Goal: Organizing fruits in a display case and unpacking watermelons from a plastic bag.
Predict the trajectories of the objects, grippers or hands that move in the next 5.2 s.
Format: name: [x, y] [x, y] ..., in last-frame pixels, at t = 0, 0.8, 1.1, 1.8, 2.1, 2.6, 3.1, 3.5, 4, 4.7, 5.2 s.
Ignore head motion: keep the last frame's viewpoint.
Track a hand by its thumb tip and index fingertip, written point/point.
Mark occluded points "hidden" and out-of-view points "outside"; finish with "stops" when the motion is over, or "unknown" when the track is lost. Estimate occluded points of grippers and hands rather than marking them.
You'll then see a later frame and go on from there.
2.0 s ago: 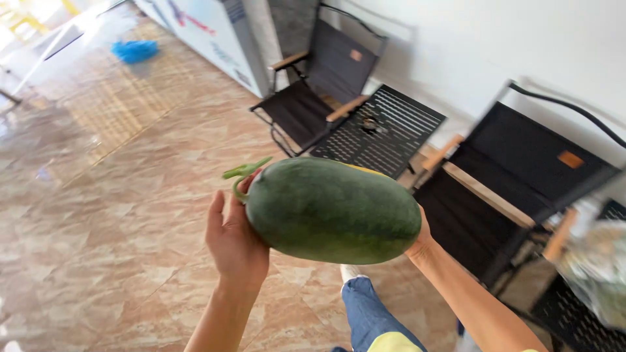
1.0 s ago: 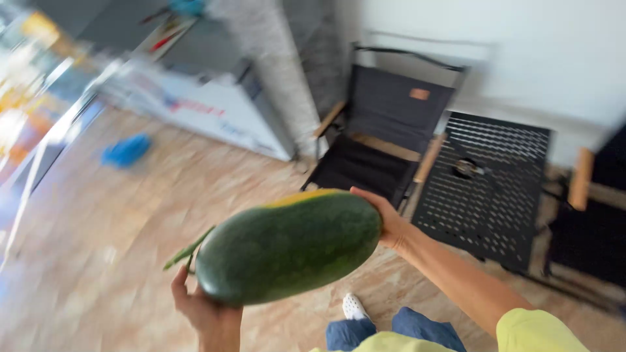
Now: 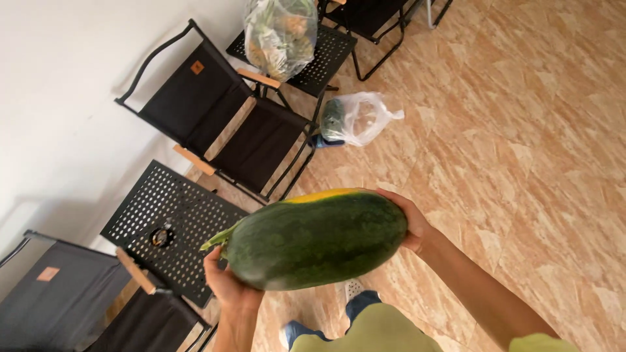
dark green watermelon with stem: [317, 240] [368, 83] [393, 67] [393, 107] [377, 119] [374, 131] [389, 147] stops
striped watermelon with pale scar: [334, 119] [334, 119] [334, 119] [334, 119] [334, 119] [334, 119] [334, 119] [334, 119] [336, 127] [350, 121] [357, 124]
translucent white plastic bag: [358, 118] [358, 118] [358, 118] [358, 118] [358, 118] [358, 118] [355, 112] [348, 113] [349, 115] [357, 108] [364, 104]
left hand: [214, 250]/[243, 234] [300, 63]/[316, 63] [332, 54]/[345, 53] [365, 117]/[365, 114] [355, 139]/[359, 135] [352, 148]/[356, 143] [361, 125]/[358, 121] [340, 133]/[337, 120] [321, 149]/[319, 146] [351, 139]/[348, 135] [334, 135]/[335, 136]
right hand: [379, 193]/[358, 196] [421, 64]/[408, 70] [431, 37]/[420, 46] [401, 78]/[398, 84] [382, 97]/[380, 102] [377, 112]/[376, 116] [353, 110]/[348, 110] [336, 108]/[334, 110] [326, 110]/[324, 107] [344, 100]/[343, 101] [372, 105]/[366, 107]

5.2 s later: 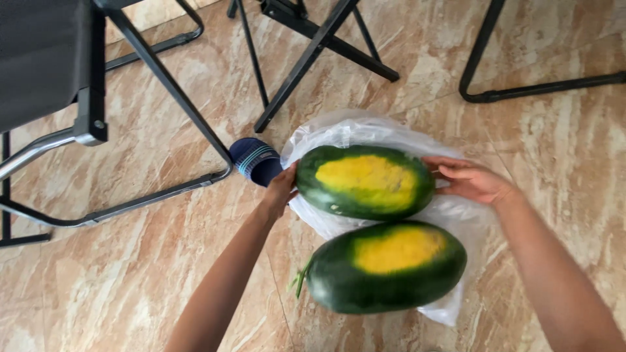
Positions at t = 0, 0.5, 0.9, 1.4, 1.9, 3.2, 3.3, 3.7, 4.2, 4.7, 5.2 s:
striped watermelon with pale scar: [365, 182] [359, 193] [362, 198] [361, 208] [354, 207] hidden hidden hidden hidden hidden hidden
left hand: [294, 165]/[302, 166] [313, 177]/[303, 165] [312, 177]/[300, 169] [308, 222]/[297, 217] [293, 206]/[321, 212] unknown
right hand: [438, 168]/[421, 160] [394, 183]/[418, 162] [415, 207]/[429, 180] [422, 171]/[417, 175] [413, 161]/[398, 166] unknown

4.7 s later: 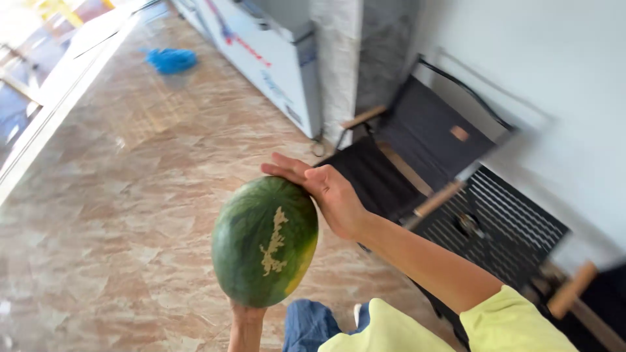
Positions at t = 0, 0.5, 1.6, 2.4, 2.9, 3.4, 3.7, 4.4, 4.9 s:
striped watermelon with pale scar: [265, 241] [129, 135] outside outside outside outside outside outside outside
left hand: [230, 232]/[254, 219] [52, 161]/[81, 152] outside outside outside outside outside outside outside
right hand: [311, 172]/[270, 160] [159, 82]/[154, 93] outside outside outside outside outside outside outside

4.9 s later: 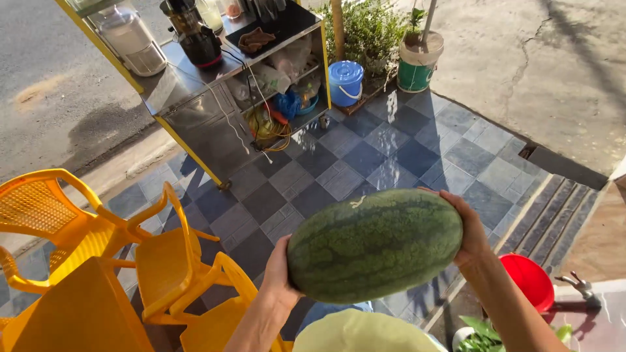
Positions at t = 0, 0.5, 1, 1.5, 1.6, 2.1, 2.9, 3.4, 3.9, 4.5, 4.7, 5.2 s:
striped watermelon with pale scar: [375, 245] [332, 67] outside outside outside outside outside outside outside outside outside outside
left hand: [288, 241]/[306, 240] [280, 68]/[295, 68] outside outside outside outside outside outside outside outside outside outside
right hand: [444, 197]/[415, 196] [367, 32]/[354, 38] outside outside outside outside outside outside outside outside outside outside

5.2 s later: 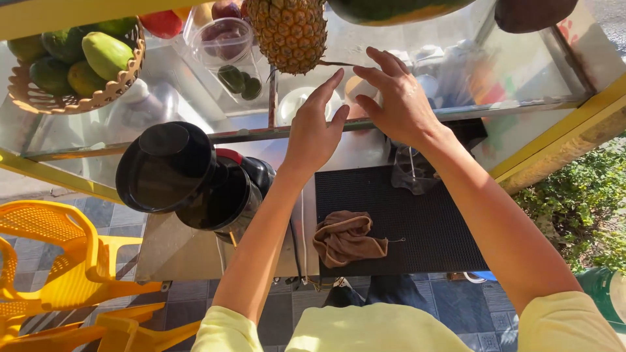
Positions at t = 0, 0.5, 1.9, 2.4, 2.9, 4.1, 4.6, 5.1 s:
brown cloth: [347, 239] [344, 240] [351, 91] [465, 77] [492, 99] [408, 87] stops
large brown beetroot: [534, 12] [534, 12] [534, 12] [534, 12] [534, 12] outside outside outside
left hand: [346, 109]/[341, 70] [300, 193]/[305, 179] [315, 137]/[307, 117] [318, 126]/[302, 118] [468, 101]/[457, 78] [497, 46]/outside [546, 23]/outside [538, 11]/outside
right hand: [362, 102]/[358, 67] [330, 222]/[324, 202] [338, 81]/[335, 51] [466, 57]/[458, 31] [495, 86]/[483, 66] [492, 3]/outside outside outside

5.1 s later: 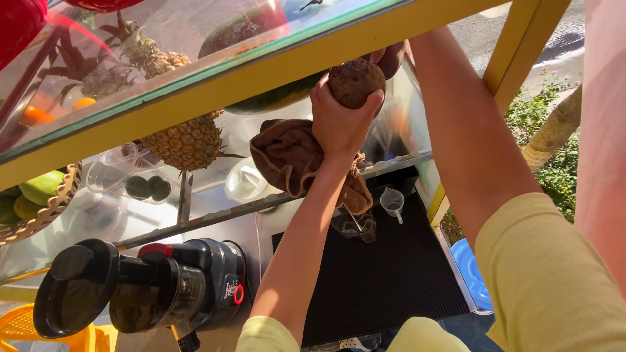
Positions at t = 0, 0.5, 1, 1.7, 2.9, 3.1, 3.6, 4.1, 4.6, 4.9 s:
brown cloth: [303, 162] [303, 162] [303, 162] [303, 162] [303, 162] [303, 162] [303, 162] [356, 146] [391, 102] [409, 132]
left hand: [379, 93]/[331, 72] [375, 93]/[327, 70] [378, 100]/[330, 70] [345, 109]/[316, 65] [342, 107]/[314, 68] [338, 104]/[316, 68] [268, 111]/[266, 98] [255, 158]/[260, 148] [257, 162]/[265, 153] [253, 162]/[259, 153]
right hand: [340, 26]/[347, 13] [353, 24]/[358, 5] [361, 69]/[360, 48] [314, 53]/[330, 8] [353, 56]/[359, 42] [338, 54]/[342, 45] [306, 127]/[308, 108] [336, 143]/[337, 135] [369, 99]/[381, 85] [384, 119]/[401, 117]

